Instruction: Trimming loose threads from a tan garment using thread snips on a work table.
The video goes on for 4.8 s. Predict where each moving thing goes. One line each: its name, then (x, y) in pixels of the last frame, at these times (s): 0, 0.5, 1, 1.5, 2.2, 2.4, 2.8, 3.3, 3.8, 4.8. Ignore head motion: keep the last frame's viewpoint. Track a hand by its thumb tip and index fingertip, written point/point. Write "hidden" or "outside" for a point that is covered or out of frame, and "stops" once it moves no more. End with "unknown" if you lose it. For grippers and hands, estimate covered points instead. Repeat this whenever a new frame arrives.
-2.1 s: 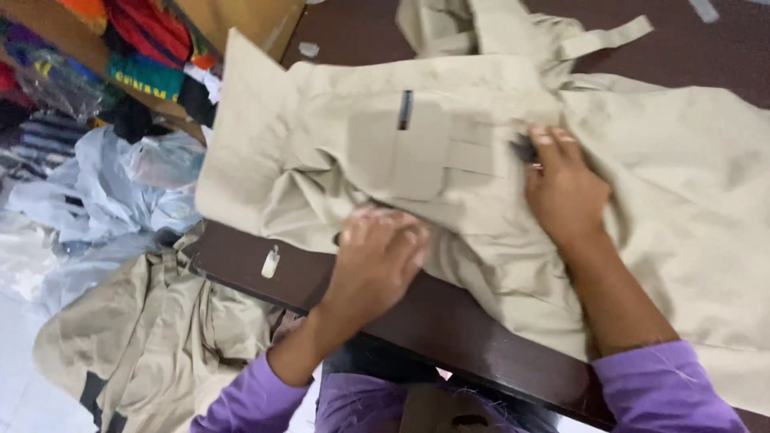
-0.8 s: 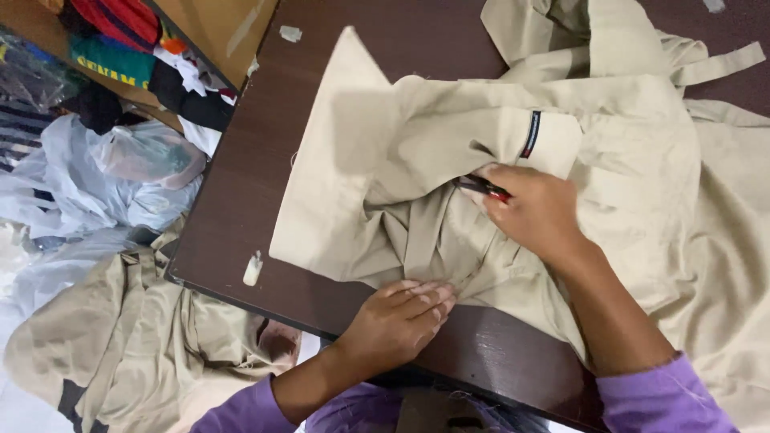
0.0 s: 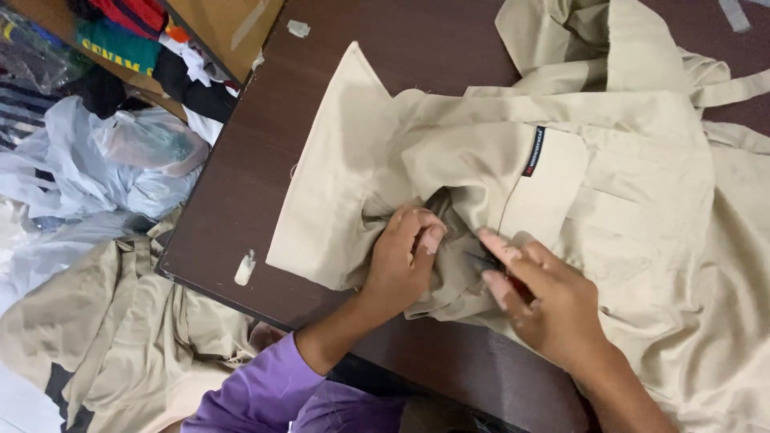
tan collared shirt: (614, 235) (603, 232) (600, 232) (604, 231) (604, 234) (608, 233) (606, 234) (603, 235) (598, 232) (631, 225)
red-handled thread snips: (499, 266) (478, 263) (522, 320) (490, 270) (510, 279) (505, 276) (498, 271) (466, 273) (461, 267) (563, 234)
left hand: (432, 232)/(441, 234) (429, 233)/(437, 234) (422, 229)/(439, 229) (425, 258)/(452, 233) (429, 245)/(435, 239) (444, 266)/(444, 253) (428, 257)/(427, 270) (432, 253)/(436, 256) (429, 259)/(436, 262) (487, 241)/(486, 236)
right hand: (491, 277)/(488, 235) (479, 265)/(471, 243) (498, 329)/(490, 288) (492, 284)/(484, 253) (493, 292)/(487, 250) (487, 293)/(485, 252) (484, 281)/(477, 243) (484, 279)/(462, 256) (471, 276)/(459, 255) (581, 223)/(550, 208)

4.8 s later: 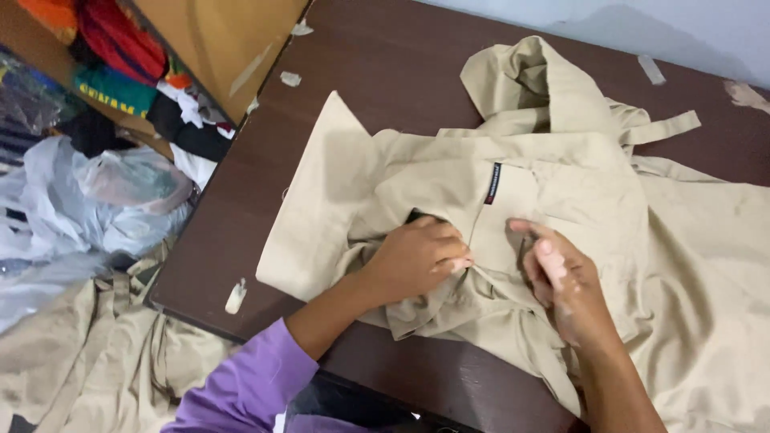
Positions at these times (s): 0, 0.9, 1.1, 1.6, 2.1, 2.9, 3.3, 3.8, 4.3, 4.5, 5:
tan collared shirt: (584, 241) (570, 242) (556, 233) (556, 233) (556, 233) (577, 238) (582, 234) (531, 233) (552, 282) (544, 276) (546, 279)
red-handled thread snips: (527, 249) (498, 264) (512, 245) (513, 248) (509, 253) (549, 256) (542, 269) (581, 273) (603, 327) (714, 325) (683, 332)
left hand: (464, 259)/(463, 255) (453, 258)/(459, 263) (379, 419)/(383, 417) (281, 195)/(291, 204) (133, 386)/(185, 394) (414, 240)/(417, 221) (436, 203)/(434, 187) (411, 215)/(385, 219) (502, 274)/(514, 220) (495, 261)/(508, 216) (473, 245)/(494, 204)
right hand: (540, 238)/(515, 227) (504, 277)/(488, 267) (513, 259)/(503, 237) (514, 263)/(506, 240) (512, 268)/(504, 244) (520, 266)/(519, 245) (503, 274)/(505, 234) (566, 267)/(562, 270) (604, 334)/(617, 297) (707, 319)/(717, 309) (679, 332)/(686, 318)

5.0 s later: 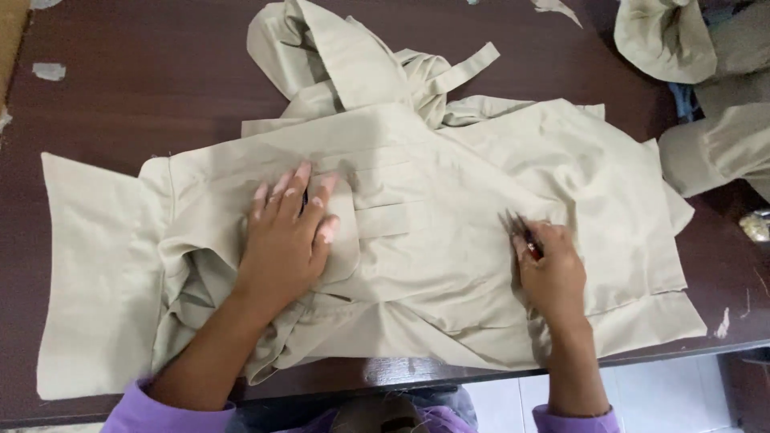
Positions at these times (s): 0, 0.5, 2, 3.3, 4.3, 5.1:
tan collared shirt: (415, 229) (419, 217) (429, 202) (412, 209) (449, 208) (404, 218)
red-handled thread snips: (527, 238) (467, 222) (360, 181) hidden (411, 154) (379, 194)
left hand: (324, 228)/(331, 179) (317, 205)/(318, 182) (317, 162)/(321, 156) (309, 166)/(317, 149) (352, 203)/(336, 213) (260, 218)/(254, 173)
right hand: (524, 240)/(527, 225) (459, 191)/(466, 241) (337, 183)/(345, 174) (460, 257)/(456, 287) (401, 141)/(375, 165) (498, 308)/(514, 318)

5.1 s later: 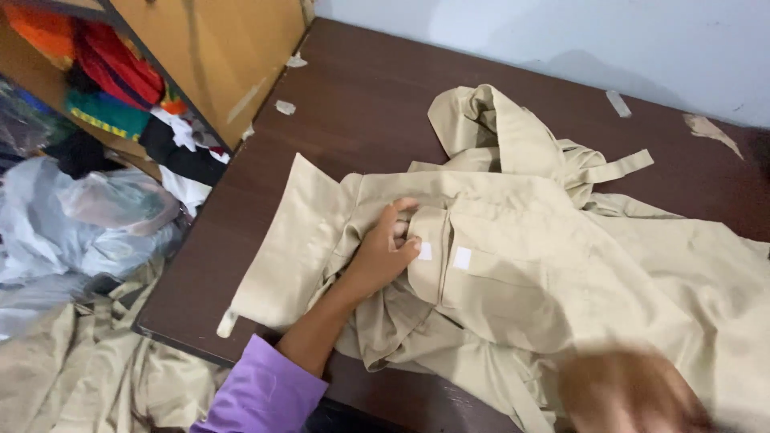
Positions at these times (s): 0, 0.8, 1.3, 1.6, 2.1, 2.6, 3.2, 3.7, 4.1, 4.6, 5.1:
tan collared shirt: (535, 283) (547, 284) (529, 281) (545, 281) (546, 277) (567, 281) (575, 292) (580, 295) (578, 298) (579, 295) (590, 295)
red-handled thread snips: (517, 254) (479, 277) (550, 393) (491, 257) (486, 235) (519, 237) (528, 243) (533, 244) (536, 244) (526, 248) (539, 246)
left hand: (419, 241)/(421, 206) (417, 244)/(429, 236) (410, 242)/(429, 235) (416, 237)/(428, 206) (411, 248)/(428, 217) (464, 259)/(466, 235) (459, 269)/(445, 268) (491, 285)/(468, 256) (488, 284)/(475, 271) (486, 299)/(478, 300) (484, 281)/(478, 238)
right hand: (637, 396)/(654, 414) (461, 285)/(473, 266) (521, 401)/(520, 384) (460, 260)/(458, 252) (473, 246)/(471, 248) (488, 246)/(484, 245) (495, 247)/(489, 246) (505, 248)/(498, 248) (500, 245)/(497, 244) (501, 251)/(495, 252) (505, 250)/(498, 246)

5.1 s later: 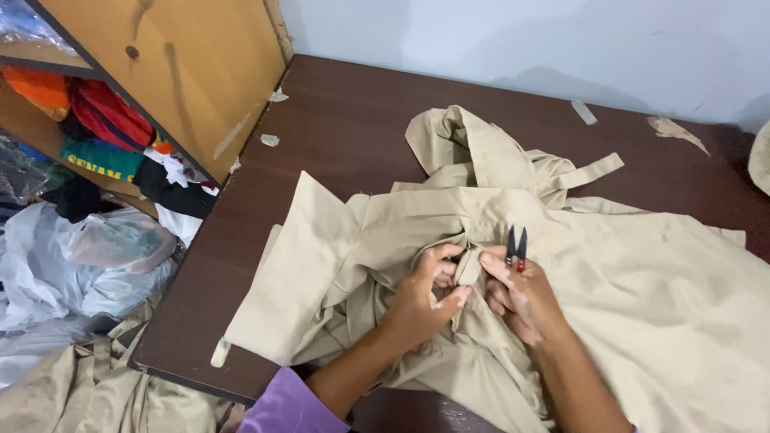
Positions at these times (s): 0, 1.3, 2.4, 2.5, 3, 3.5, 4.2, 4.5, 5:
tan collared shirt: (565, 295) (567, 289) (570, 276) (569, 275) (563, 282) (561, 281) (556, 280) (561, 275) (563, 274)
red-handled thread snips: (515, 251) (509, 277) (490, 270) (487, 269) (500, 280) (512, 278) (508, 271) (520, 272) (497, 277)
left hand: (464, 290)/(455, 249) (460, 292)/(457, 266) stops
right hand: (482, 258)/(477, 255) (473, 284)/(481, 260) (481, 279)/(489, 267) (477, 278)/(487, 265) (475, 296)/(481, 285) (474, 292)/(480, 270) (477, 280)/(477, 284) (483, 281)/(491, 283) (484, 283)/(490, 267)

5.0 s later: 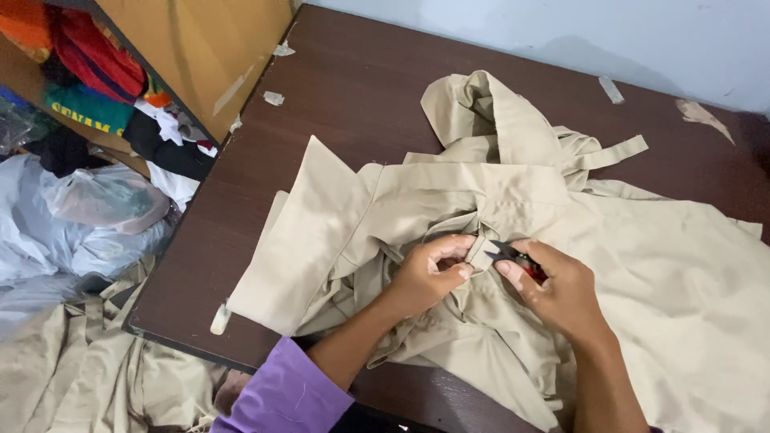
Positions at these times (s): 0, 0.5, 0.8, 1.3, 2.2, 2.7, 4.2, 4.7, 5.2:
tan collared shirt: (587, 259) (592, 264) (587, 267) (574, 268) (574, 275) (584, 269) (527, 261) (518, 264) (513, 266)
red-handled thread snips: (515, 257) (513, 255) (534, 251) (517, 254) (518, 245) (516, 209) (487, 282) (469, 302) (467, 302)
left hand: (468, 266)/(473, 240) (469, 268)/(476, 239) (469, 268)/(475, 240) (477, 248)/(472, 229) (486, 260)/(470, 232) (471, 257)/(463, 215) (437, 275)/(431, 288) (429, 271)/(428, 279) (427, 271)/(425, 283)
right hand: (502, 263)/(508, 247) (499, 258)/(504, 252) (502, 258)/(506, 246) (493, 250)/(492, 249) (496, 244)/(494, 247) (483, 215)/(482, 213) (458, 298)/(455, 275) (466, 303)/(446, 291) (435, 314)/(432, 284)

